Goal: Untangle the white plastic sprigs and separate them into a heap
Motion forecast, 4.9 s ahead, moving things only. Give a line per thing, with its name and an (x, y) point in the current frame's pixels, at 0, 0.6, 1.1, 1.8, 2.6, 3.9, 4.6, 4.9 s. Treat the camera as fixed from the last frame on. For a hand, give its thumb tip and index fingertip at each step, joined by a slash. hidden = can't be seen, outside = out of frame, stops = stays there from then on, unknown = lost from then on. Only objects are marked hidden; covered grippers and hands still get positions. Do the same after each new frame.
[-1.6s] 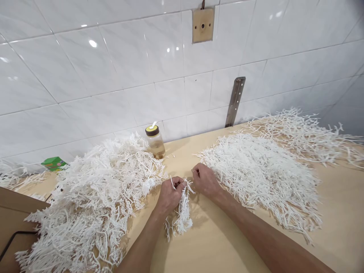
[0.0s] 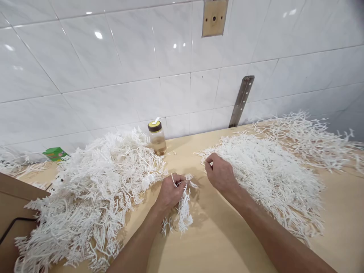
right hand: (208, 163)/(207, 165) (192, 178)/(189, 181) (193, 177)/(190, 179) (193, 178)/(191, 181) (208, 163)/(204, 161) (193, 180)/(191, 183) (194, 176)/(192, 180) (211, 162)/(207, 163)

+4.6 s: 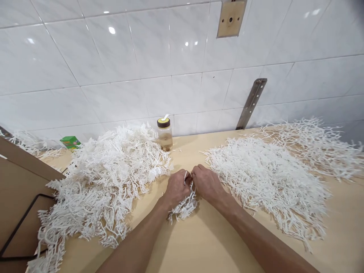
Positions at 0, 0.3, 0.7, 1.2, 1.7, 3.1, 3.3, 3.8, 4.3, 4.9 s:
left hand: (191, 180)/(190, 185) (194, 174)/(191, 181) (195, 176)/(194, 181) (199, 178)/(197, 183) (199, 177)/(195, 184) (197, 174)/(191, 182) (196, 175)/(193, 183) (193, 180)/(196, 185) (192, 173)/(191, 180) (193, 174)/(193, 179)
right hand: (198, 173)/(196, 177) (216, 161)/(213, 161) (200, 170)/(195, 169) (200, 178)/(197, 180) (200, 176)/(198, 177) (200, 173)/(199, 177) (200, 174)/(198, 179) (200, 176)/(199, 182) (214, 163)/(211, 162) (203, 170)/(201, 174)

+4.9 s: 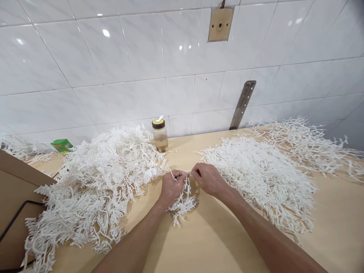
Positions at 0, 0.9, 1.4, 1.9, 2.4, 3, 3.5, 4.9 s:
left hand: (188, 174)/(188, 179) (190, 180)/(194, 178) (188, 173)/(189, 176) (188, 174)/(183, 170) (187, 173)/(185, 174) (184, 177)/(187, 178) stops

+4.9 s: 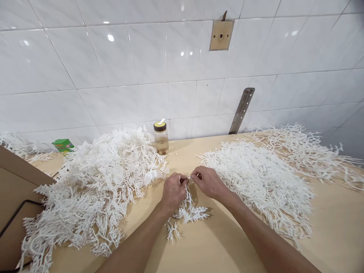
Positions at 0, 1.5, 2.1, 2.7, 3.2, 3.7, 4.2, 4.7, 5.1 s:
tangled white plastic sprig: (187, 209) (178, 204) (181, 212) (183, 204) (184, 200) (182, 199) (185, 201) stops
left hand: (186, 181)/(189, 182) (189, 174)/(186, 178) (190, 181)/(188, 184) (185, 172)/(184, 175) (180, 166)/(184, 172) (186, 175)/(184, 173) (185, 169)/(186, 177) (188, 172)/(187, 178) (191, 176)/(190, 177)
right hand: (195, 175)/(194, 180) (190, 173)/(189, 176) (199, 170)/(197, 174) (187, 173)/(189, 177) (189, 171)/(191, 178) (189, 172)/(190, 172) (191, 173)/(189, 174) stops

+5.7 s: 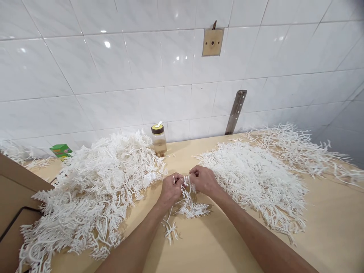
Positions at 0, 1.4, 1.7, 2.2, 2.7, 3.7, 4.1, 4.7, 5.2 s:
tangled white plastic sprig: (187, 205) (187, 206) (189, 206) (189, 206) (189, 207) (189, 208) (188, 212) (187, 201) (185, 198)
left hand: (184, 180)/(185, 182) (185, 181)/(186, 184) (185, 180)/(186, 183) (184, 179)/(186, 183) (185, 180)/(188, 184) (185, 181)/(188, 185) (185, 184)/(188, 187) (184, 173)/(183, 177) (183, 170)/(184, 177)
right hand: (196, 176)/(192, 175) (196, 172)/(194, 175) (199, 167)/(198, 169) (190, 176)/(188, 178) (191, 177)/(190, 182) (190, 177)/(187, 180) (200, 175)/(195, 176) (197, 171)/(198, 176) (197, 177)/(199, 177)

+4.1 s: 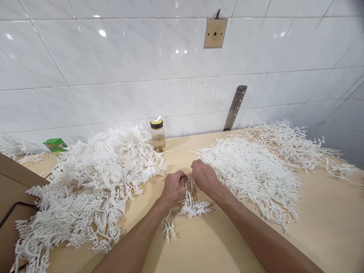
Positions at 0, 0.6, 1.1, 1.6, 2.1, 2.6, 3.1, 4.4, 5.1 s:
tangled white plastic sprig: (187, 206) (186, 195) (184, 193) (184, 198) (186, 207) (190, 209) (193, 209) (191, 203) (186, 199)
left hand: (184, 178)/(187, 182) (183, 168)/(182, 172) (182, 165)/(183, 171) (185, 168)/(184, 164) (192, 178)/(194, 177) (193, 177)/(193, 175) (190, 181)/(188, 176) (185, 170)/(181, 175) (180, 165)/(176, 169)
right hand: (198, 170)/(193, 171) (196, 166)/(197, 171) (196, 172)/(197, 172) (200, 176)/(198, 178) (195, 173)/(195, 175) (194, 170)/(195, 172) (193, 174)/(195, 174) (187, 178)/(188, 174) (183, 180)/(183, 187)

